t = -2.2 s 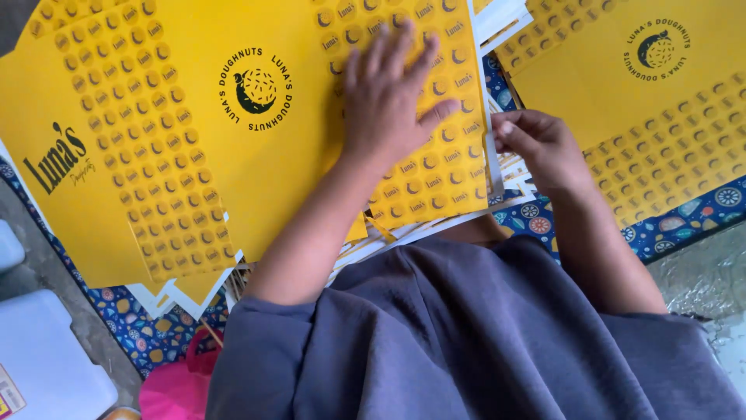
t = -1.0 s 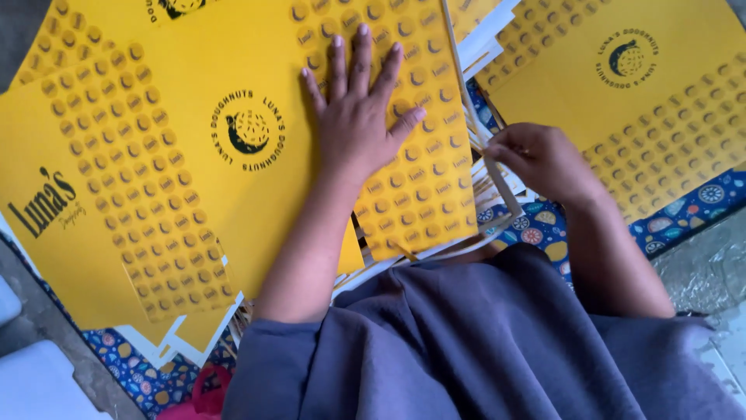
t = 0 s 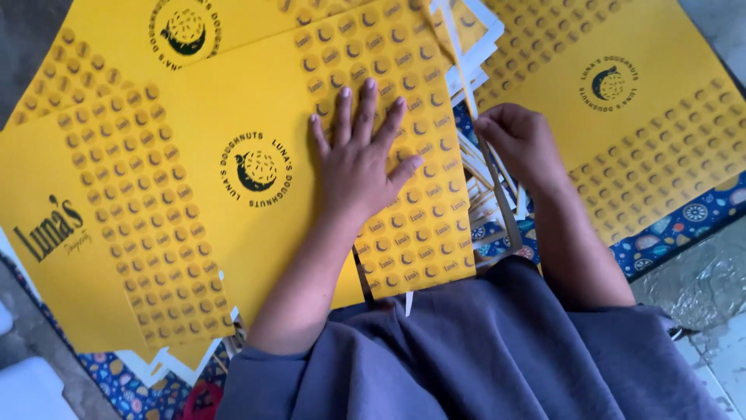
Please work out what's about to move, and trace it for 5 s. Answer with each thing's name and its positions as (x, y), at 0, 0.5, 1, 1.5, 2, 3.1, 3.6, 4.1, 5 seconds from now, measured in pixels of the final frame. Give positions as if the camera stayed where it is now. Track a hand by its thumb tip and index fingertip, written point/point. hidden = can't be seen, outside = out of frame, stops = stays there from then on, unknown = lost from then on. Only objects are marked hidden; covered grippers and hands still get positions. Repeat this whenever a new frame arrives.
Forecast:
yellow Luna's doughnut box sheet: (231, 177) (228, 148) (220, 171) (411, 54) (637, 59) (629, 61) (472, 189) stops
white cardboard trim strip: (479, 128) (490, 157) hidden hidden hidden hidden hidden hidden hidden
yellow Luna's doughnut box sheet: (157, 41) (157, 41) (157, 41) (157, 41) (157, 41) (157, 41) (157, 41) (140, 271) (59, 305)
left hand: (419, 153)/(399, 97) (416, 85)/(376, 26) (355, 309)/(319, 244) (437, 198)/(446, 189) (551, 124)/(554, 124) (504, 161)/(530, 141) (514, 189)/(564, 177) (222, 298)/(147, 281) (219, 367)/(175, 335)
right hand: (482, 124)/(479, 128) (472, 105)/(473, 111) (453, 178)/(447, 163) (596, 191)/(593, 186) (631, 232)/(629, 237) (624, 236)/(661, 234) (605, 234)/(623, 223) (516, 134)/(502, 134) (294, 282)/(266, 249)

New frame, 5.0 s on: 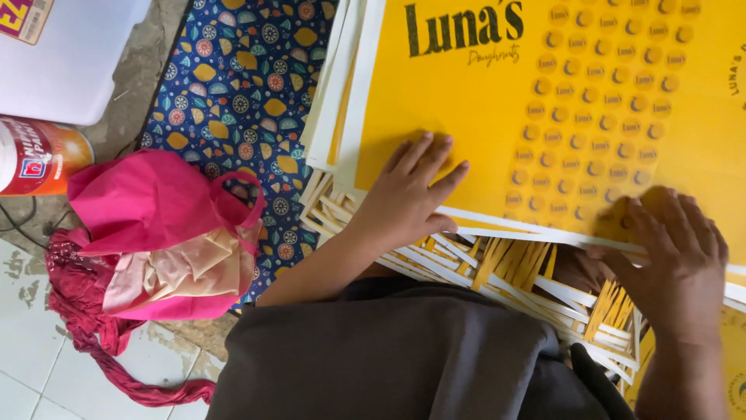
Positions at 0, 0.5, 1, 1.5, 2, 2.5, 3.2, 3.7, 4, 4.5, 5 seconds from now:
yellow Luna's doughnut box sheet: (664, 82) (663, 78) (664, 80) (612, 96) (614, 112) (620, 125) (637, 132) (602, 115) (598, 103) (592, 91) (593, 92)
white cardboard trim strip: hidden hidden hidden hidden hidden (676, 206) outside (745, 241) (719, 238) (710, 237) (713, 242)
left hand: (460, 229)/(465, 163) (500, 199)/(493, 192) (474, 176)/(469, 150) (496, 200)/(510, 175) (473, 174)/(489, 154) (543, 157)/(559, 117) (505, 152)/(530, 125) (664, 177)/(701, 139) (649, 172)/(693, 136) (683, 172)/(719, 114) (682, 172)/(732, 120)
right hand: (592, 246)/(629, 204) (711, 188)/(702, 198) (708, 191)/(719, 166) (686, 130)/(702, 100) (610, 170)/(626, 143) (520, 198)/(504, 221) (597, 220)/(559, 229) (602, 226)/(591, 231) (592, 229)/(579, 231) (661, 232)/(647, 234) (657, 234)/(651, 243)

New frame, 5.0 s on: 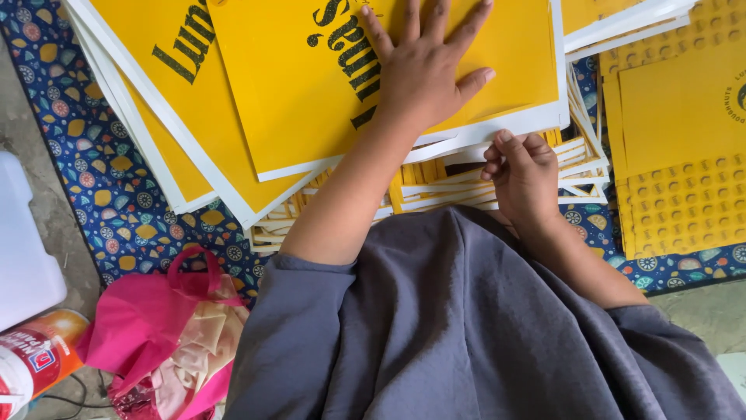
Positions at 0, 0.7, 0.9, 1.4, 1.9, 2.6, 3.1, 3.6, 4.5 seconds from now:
yellow Luna's doughnut box sheet: (379, 47) (383, 41) (388, 41) (393, 54) (429, 94) (487, 81) (416, 88) (411, 89) (415, 98)
white cardboard trim strip: (554, 114) (547, 127) (547, 138) (540, 157) (530, 273) (397, 226) (306, 214) (307, 216) (299, 190)
left hand: (491, 68)/(485, 2) (487, 83)/(488, 13) (487, 91)/(494, 20) (516, 262)/(506, 261) (501, 236)/(506, 211) (326, 184)/(390, 168) (302, 196)/(294, 178) (322, 214)/(334, 209) (355, 198)/(361, 191)
right hand: (507, 136)/(508, 147) (570, 133)/(526, 139) (573, 127)/(554, 133) (547, 141)/(533, 132) (583, 234)/(576, 206) (412, 212)/(412, 216) (385, 256)/(376, 251) (356, 141)/(337, 101) (378, 93)/(364, 72)

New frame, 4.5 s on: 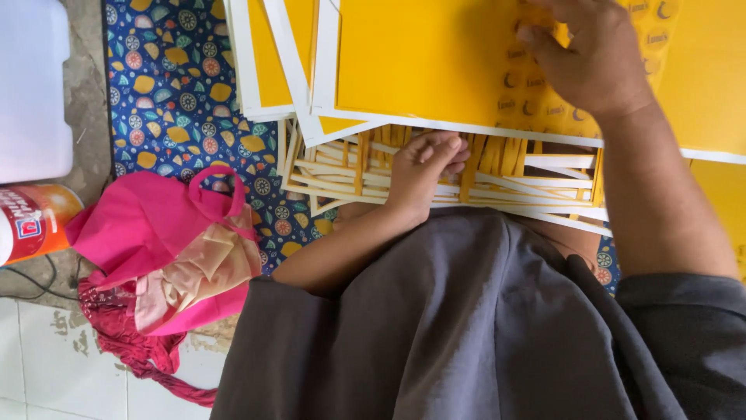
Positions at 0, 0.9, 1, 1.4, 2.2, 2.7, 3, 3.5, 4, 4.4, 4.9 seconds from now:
yellow Luna's doughnut box sheet: (571, 52) (572, 58) (577, 58) (568, 47) (567, 44) (586, 38) (578, 7) outside outside outside outside
white cardboard trim strip: (396, 120) (449, 148) (455, 146) (472, 136) (484, 146) (510, 158) (545, 157) (567, 150) (575, 156) (557, 159) (670, 183)
left hand: (454, 145)/(457, 141) (492, 144)/(486, 134) (495, 143)/(492, 147) (499, 142)/(503, 149) (517, 152)/(516, 156) (553, 176)/(544, 176) (599, 170)/(586, 170) (648, 163)/(633, 170) (660, 174)/(636, 175) (647, 231)/(646, 240) outside
right hand: (530, 37)/(527, 8) (566, 54)/outside (554, 69)/(562, 7) (536, 53)/outside (560, 46)/outside (665, 69)/outside (647, 68)/outside (617, 48)/outside (623, 44)/outside outside outside

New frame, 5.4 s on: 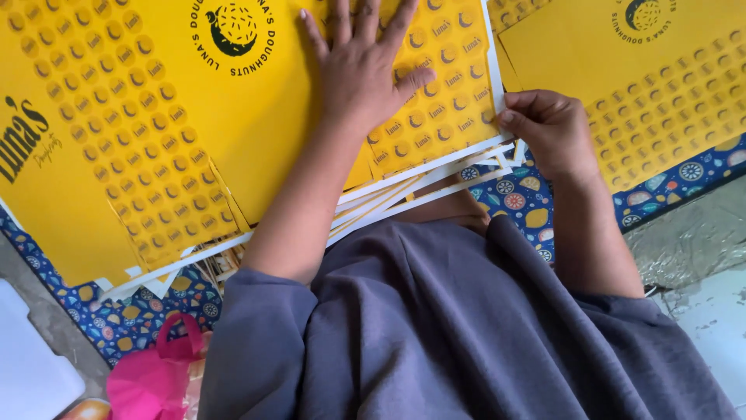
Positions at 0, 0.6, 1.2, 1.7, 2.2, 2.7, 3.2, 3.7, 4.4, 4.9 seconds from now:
yellow Luna's doughnut box sheet: (210, 58) (205, 42) (218, 59) (224, 67) (228, 70) (226, 71) (231, 34) (234, 23) outside (625, 17)
white cardboard trim strip: (455, 155) (494, 148) (495, 53) (485, 30) (490, 16) (517, 4) hidden hidden hidden hidden
left hand: (436, 68)/outside (435, 77)/(421, 6) (410, 3)/outside (411, 6)/outside (414, 6)/outside outside outside (307, 218)/(261, 148) (463, 69)/(474, 49) (569, 52)/(575, 39)
right hand: (504, 117)/(501, 104) (521, 118)/(516, 99) (488, 6)/(485, 13) (490, 12)/(488, 11) (503, 15)/(494, 11) outside/(520, 7) (525, 27)/(521, 26) (527, 11)/(518, 12) (643, 179)/(645, 170) (620, 214)/(623, 218)

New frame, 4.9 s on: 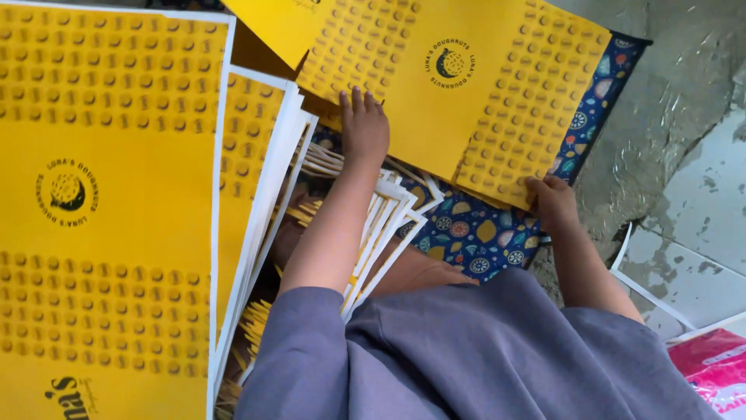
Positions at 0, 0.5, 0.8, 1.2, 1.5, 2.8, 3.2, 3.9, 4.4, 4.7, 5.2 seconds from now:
yellow Luna's doughnut box sheet: (422, 52) (411, 46) (413, 47) (428, 93) stops
yellow Luna's doughnut box sheet: (70, 222) (70, 222) (70, 222) (70, 222) (176, 216) (159, 230) (160, 205) (160, 231) (168, 240) (190, 223) (189, 244)
left hand: (376, 118)/(376, 106) (390, 148)/(383, 129) (390, 150)/(383, 129) (354, 228)/(344, 198) (201, 352)/(171, 339) outside (193, 419)/(178, 402) (210, 413)/(176, 409) outside outside outside/(207, 412)
right hand: (526, 179)/(534, 178) (504, 175)/(518, 188) (504, 177)/(517, 189) (519, 170)/(516, 177) (453, 134)/(456, 148) (211, 287)/(183, 277) (185, 215)/(152, 215) (167, 316)/(143, 294) (159, 320)/(134, 296) (172, 315)/(138, 303) (168, 353)/(129, 340)

